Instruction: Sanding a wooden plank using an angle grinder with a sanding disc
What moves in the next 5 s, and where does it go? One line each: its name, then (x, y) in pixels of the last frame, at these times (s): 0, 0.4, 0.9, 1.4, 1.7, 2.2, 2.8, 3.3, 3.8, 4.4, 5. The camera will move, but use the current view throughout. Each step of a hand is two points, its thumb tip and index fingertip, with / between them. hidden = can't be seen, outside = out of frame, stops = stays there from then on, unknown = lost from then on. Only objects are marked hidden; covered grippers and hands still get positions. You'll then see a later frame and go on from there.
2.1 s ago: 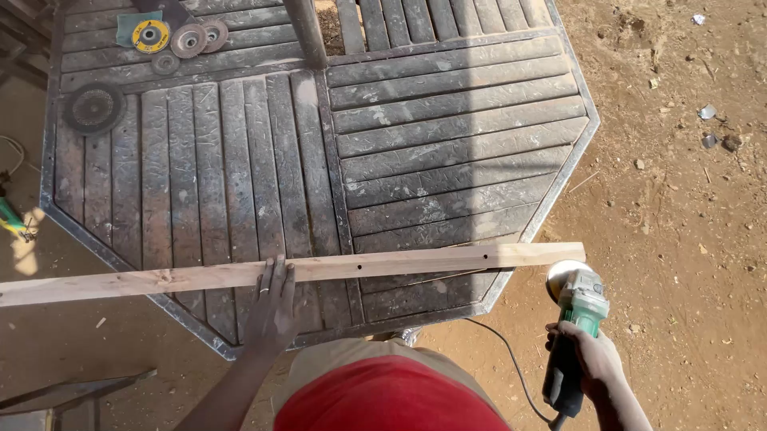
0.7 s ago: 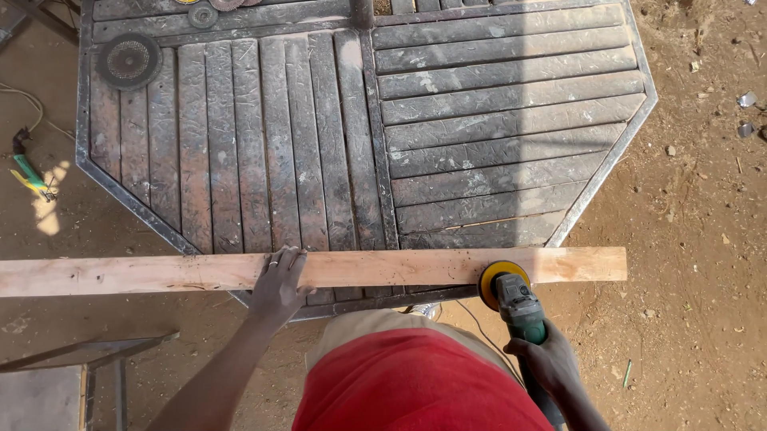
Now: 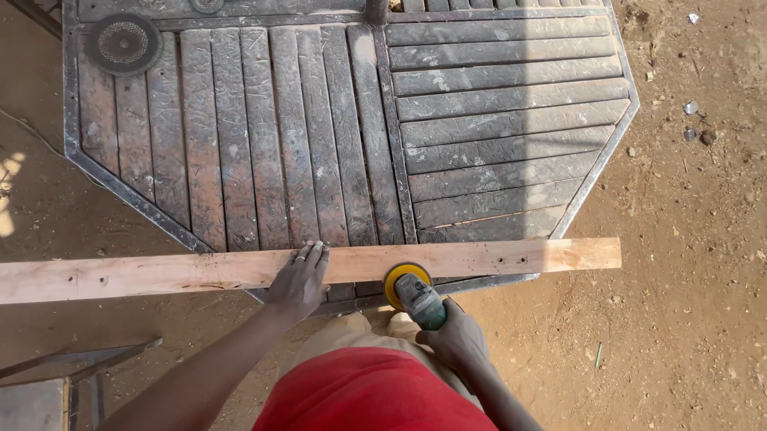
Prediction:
long wooden plank: (258, 268) (260, 267) (305, 265) (323, 265) (326, 264) (331, 264) (329, 264) (328, 263) (335, 263) (329, 264) (325, 267)
green angle grinder with yellow sanding disc: (428, 311) (545, 300) (550, 290) (592, 291) (615, 288) (572, 303) (630, 305) (656, 290) (652, 279) (645, 273) (622, 296)
left hand: (323, 283)/(326, 248) (325, 284)/(326, 250) (376, 283)/(367, 243) (373, 282)/(365, 243) (369, 282)/(360, 243) stops
right hand: (422, 339)/(434, 320) (518, 306)/(532, 308) (529, 302)/(546, 291) (580, 304)/(585, 289) (598, 294)/(602, 284) (568, 323)/(571, 306) (615, 313)/(620, 298) (633, 287)/(639, 290) (634, 284)/(639, 279) (626, 274)/(634, 274) (607, 300)/(611, 296)

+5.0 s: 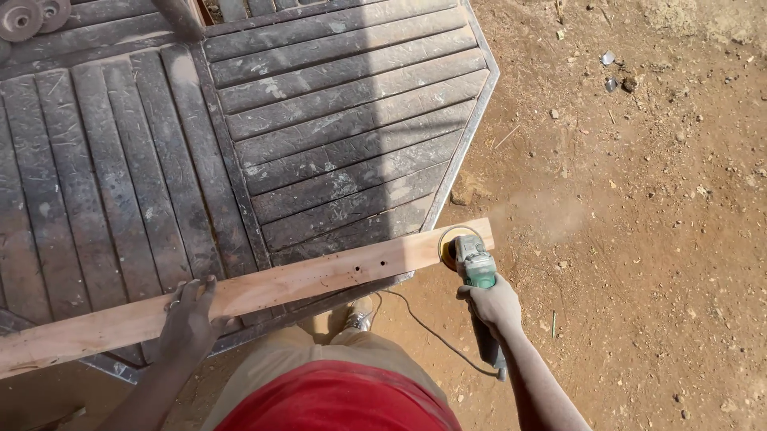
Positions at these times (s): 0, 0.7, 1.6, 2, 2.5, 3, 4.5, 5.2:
long wooden plank: (168, 316) (174, 311) (180, 310) (181, 309) (177, 310) (170, 314) (138, 321) (113, 328)
green angle grinder with yellow sanding disc: (481, 285) (533, 284) (500, 290) (520, 291) (508, 290) (495, 270) (428, 302) (162, 352)
left hand: (228, 318)/(210, 280) (229, 319)/(210, 279) (227, 321)/(209, 284) (229, 316)/(210, 278) (230, 317)/(211, 279) (230, 320)/(211, 282) (231, 323)/(215, 282) (59, 364)/(33, 322)
right hand: (461, 294)/(475, 286) (510, 288)/(521, 288) (482, 304)/(495, 282) (499, 295)/(510, 291) (486, 292)/(499, 289) (473, 276)/(480, 275) (405, 320)/(425, 308) (148, 379)/(179, 345)

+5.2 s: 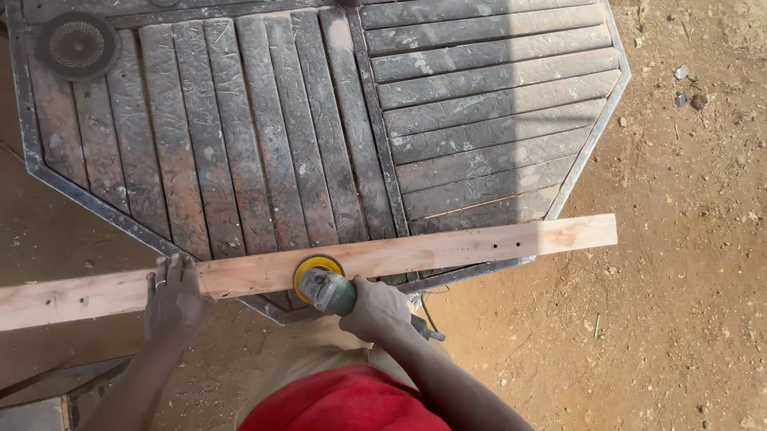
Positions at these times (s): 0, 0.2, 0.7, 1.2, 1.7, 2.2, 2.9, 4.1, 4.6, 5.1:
long wooden plank: (252, 274) (244, 275) (241, 275) (259, 272) (262, 275) (258, 274) (255, 273) (279, 270) stops
green angle grinder with yellow sanding disc: (345, 299) (424, 280) (449, 280) (475, 263) (574, 275) (380, 303) (351, 319) (466, 293) (621, 279) (616, 283)
left hand: (208, 301)/(188, 259) (219, 300)/(192, 266) (224, 299)/(191, 265) (222, 296)/(184, 260) (218, 297)/(181, 263) (221, 297)/(185, 267) (220, 297)/(184, 259) (212, 292)/(171, 263) (210, 294)/(176, 259) (206, 296)/(165, 253)
right hand: (342, 322)/(354, 295) (409, 302)/(432, 287) (433, 303)/(452, 287) (462, 286)/(470, 269) (552, 282)/(564, 287) (378, 327)/(389, 298) (347, 340)/(359, 315) (465, 318)/(469, 287) (596, 280)/(603, 284) (595, 291)/(599, 285)

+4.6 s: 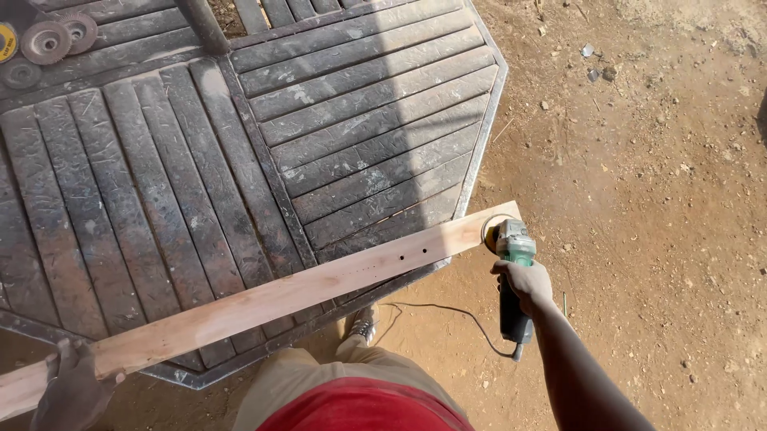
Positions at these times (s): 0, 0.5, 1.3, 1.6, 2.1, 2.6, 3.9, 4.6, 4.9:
long wooden plank: (201, 324) (208, 325) (212, 322) (208, 326) (176, 335) (176, 332) (201, 335) (256, 299) (265, 295)
green angle grinder with yellow sanding disc: (515, 266) (515, 271) (529, 245) (393, 289) (466, 284) (256, 338) (384, 309) (309, 315) (439, 267)
left hand: (123, 369)/(79, 340) (125, 371)/(70, 336) (124, 371)/(73, 333) (122, 372)/(66, 337) (127, 371)/(83, 344) (131, 371)/(88, 341) (66, 426)/(27, 398) (177, 360)/(139, 323) (183, 359)/(139, 318)
right hand: (493, 272)/(501, 275) (496, 283)/(503, 276) (505, 248)/(515, 252) (392, 314)/(402, 293) (448, 300)/(460, 296) (240, 370)/(270, 331) (362, 324)/(385, 313) (300, 342)/(316, 316) (417, 273)/(431, 277)

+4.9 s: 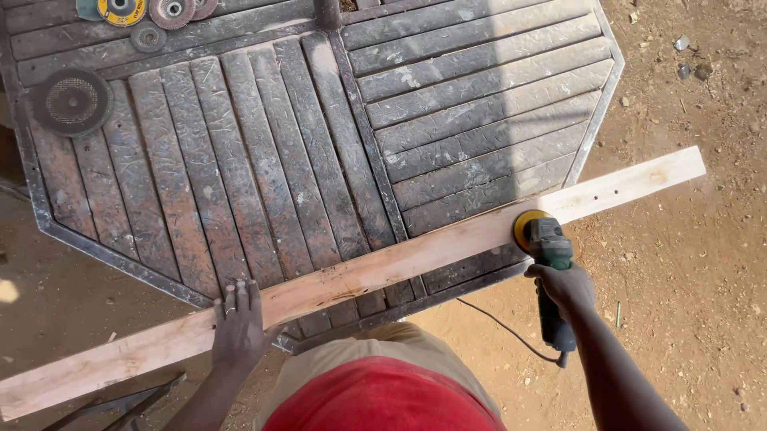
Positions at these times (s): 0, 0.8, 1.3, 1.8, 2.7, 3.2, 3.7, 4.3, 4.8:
long wooden plank: (360, 274) (371, 270) (364, 270) (365, 273) (371, 271) (371, 269) (367, 268) (368, 270) (377, 263)
green angle grinder with yellow sanding disc: (552, 271) (458, 282) (312, 327) (431, 299) (435, 317) (358, 343) (366, 341) (511, 293) (411, 311)
left hand: (286, 325)/(251, 283) (222, 352)/(179, 310) (208, 353)/(177, 315) (207, 353)/(178, 316) (204, 357)/(176, 317) (205, 354)/(175, 317) (204, 350)/(177, 313) (260, 360)/(231, 319) (274, 334)/(233, 309)
right hand: (529, 274)/(540, 279) (439, 303)/(456, 287) (292, 350)/(322, 319) (412, 306)/(429, 304) (412, 328)/(435, 321) (340, 368)/(368, 344) (352, 369)/(374, 339) (487, 296)/(502, 302) (406, 335)/(415, 305)

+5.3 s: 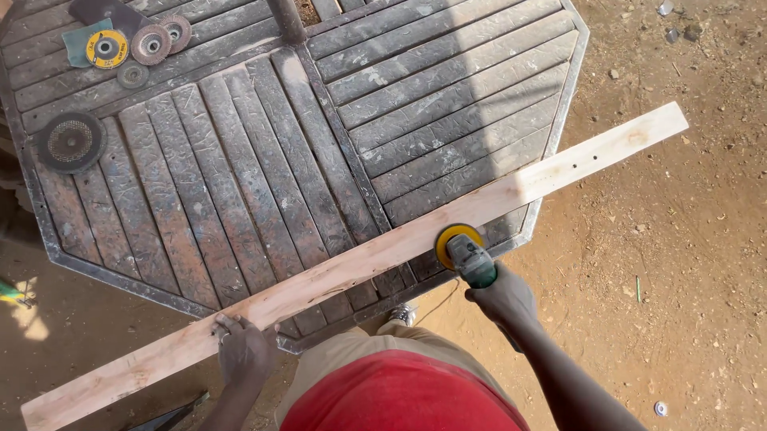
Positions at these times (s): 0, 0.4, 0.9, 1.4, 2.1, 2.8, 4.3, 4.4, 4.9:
long wooden plank: (366, 260) (371, 259) (360, 260) (357, 265) (343, 270) (367, 259) (455, 203) (454, 202) (452, 209)
green angle grinder with yellow sanding disc: (479, 273) (448, 277) (449, 248) (501, 237) (464, 251) (509, 225) (550, 214) (543, 218) (513, 227)
left hand: (275, 324)/(233, 315) (273, 322)/(237, 317) (276, 319)/(250, 325) (276, 322)/(263, 339) (268, 331)/(238, 314) (336, 296)/(313, 254) (427, 238)/(408, 204) (400, 234)/(373, 209) (162, 347)/(125, 359)
right hand: (469, 295)/(485, 276) (444, 303)/(452, 282) (443, 273)/(454, 253) (479, 248)/(495, 253) (449, 272)/(460, 257) (501, 246)/(508, 228) (537, 235)/(545, 229) (532, 241)/(545, 232) (496, 247)/(512, 242)

